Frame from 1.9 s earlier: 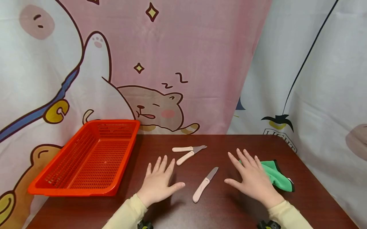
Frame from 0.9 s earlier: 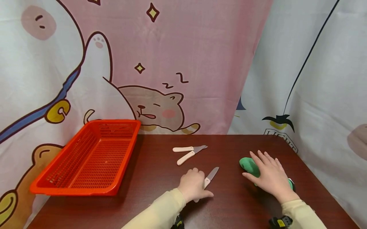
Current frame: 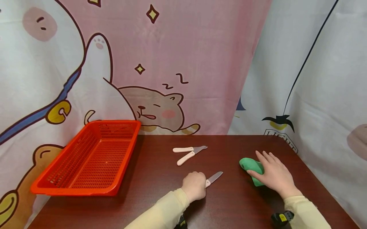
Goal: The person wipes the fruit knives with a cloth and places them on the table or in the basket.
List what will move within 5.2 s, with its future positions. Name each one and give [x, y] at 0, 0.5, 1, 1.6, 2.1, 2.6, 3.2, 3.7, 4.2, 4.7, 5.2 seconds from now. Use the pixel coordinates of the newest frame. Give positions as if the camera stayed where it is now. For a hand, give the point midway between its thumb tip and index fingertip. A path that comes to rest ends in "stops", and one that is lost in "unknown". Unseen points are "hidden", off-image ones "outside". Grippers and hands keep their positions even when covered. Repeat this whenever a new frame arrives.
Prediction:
fruit knife with pale pink handle: [208, 183] [207, 182] [207, 181] [204, 173] [199, 167] [195, 165] [188, 162] [185, 160] [182, 160] [180, 163] [182, 165]
green cloth: [253, 169] [253, 169] [253, 169] [253, 169] [252, 168] [251, 169] [243, 167] [219, 159] [197, 161] [190, 163] [191, 164]
left hand: [206, 188] [207, 188] [206, 187] [203, 180] [200, 173] [196, 170] [191, 166] [187, 164] [183, 165] [184, 166] [186, 167]
right hand: [256, 163] [257, 161] [257, 162] [255, 164] [254, 167] [256, 169] [246, 165] [223, 156] [201, 158] [194, 161] [196, 162]

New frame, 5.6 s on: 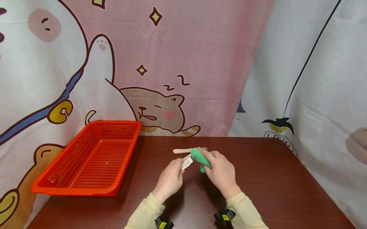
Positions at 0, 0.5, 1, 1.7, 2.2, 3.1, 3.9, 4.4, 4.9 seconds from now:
green cloth: [201, 159] [211, 153] [220, 148] [204, 156] [195, 162] [206, 155] [209, 153] [197, 160] [193, 162]
right hand: [205, 157] [216, 152] [225, 147] [209, 154] [199, 160] [211, 154] [214, 152] [202, 158] [198, 161]

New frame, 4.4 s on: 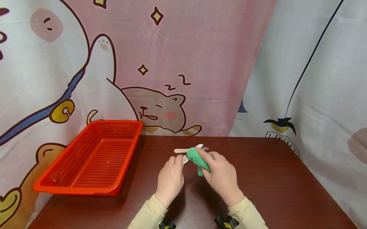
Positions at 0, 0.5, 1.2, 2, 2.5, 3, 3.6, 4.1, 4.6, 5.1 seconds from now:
fruit knife with pale pink handle: [185, 160] [185, 163] [188, 160] [189, 160] [187, 158] [184, 163] [188, 162] [190, 165] [193, 168] [192, 168]
green cloth: [198, 160] [194, 162] [202, 158] [212, 153] [220, 149] [219, 147] [202, 157] [200, 158] [209, 152] [216, 149]
left hand: [185, 164] [185, 166] [186, 165] [188, 165] [188, 161] [193, 161] [195, 164] [197, 168] [200, 172] [199, 173]
right hand: [203, 158] [199, 161] [207, 156] [217, 151] [225, 147] [224, 146] [207, 154] [205, 157] [214, 151] [220, 148]

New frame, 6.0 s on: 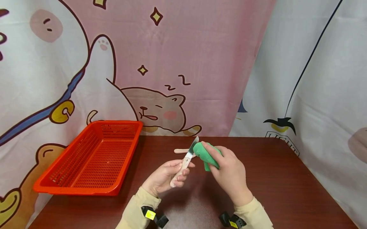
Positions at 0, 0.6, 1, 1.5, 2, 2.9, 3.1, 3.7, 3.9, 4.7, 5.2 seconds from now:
fruit knife with pale pink handle: [186, 163] [186, 166] [187, 167] [189, 167] [190, 168] [186, 163] [186, 162] [185, 167] [187, 167] [191, 168] [193, 169]
green cloth: [205, 155] [198, 160] [197, 161] [205, 156] [211, 152] [211, 152] [206, 155] [196, 162] [196, 162] [207, 154] [214, 151]
left hand: [192, 167] [193, 167] [194, 168] [196, 171] [197, 173] [193, 168] [192, 167] [192, 167] [193, 168] [197, 174] [199, 175]
right hand: [210, 153] [204, 158] [202, 160] [208, 155] [215, 152] [216, 151] [211, 154] [202, 160] [202, 161] [211, 154] [219, 150]

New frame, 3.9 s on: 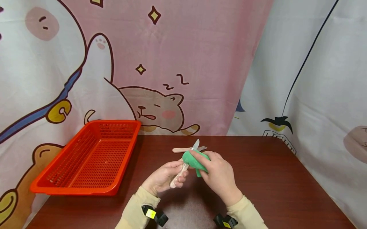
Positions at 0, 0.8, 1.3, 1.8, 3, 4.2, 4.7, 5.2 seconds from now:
fruit knife with pale pink handle: [185, 167] [190, 167] [191, 169] [183, 161] [121, 124] hidden hidden [98, 155]
green cloth: [195, 161] [205, 154] [213, 150] [218, 148] stops
left hand: [192, 167] [196, 173] [197, 174] [191, 165] [126, 128] unknown
right hand: [200, 160] [209, 153] [217, 149] [223, 146] [222, 148] stops

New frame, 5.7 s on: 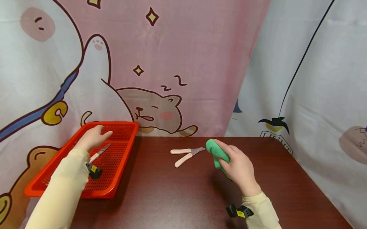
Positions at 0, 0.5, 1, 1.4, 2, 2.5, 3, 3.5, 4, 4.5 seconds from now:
left hand: [111, 130] [128, 124] [159, 135] [179, 147] [192, 157] stops

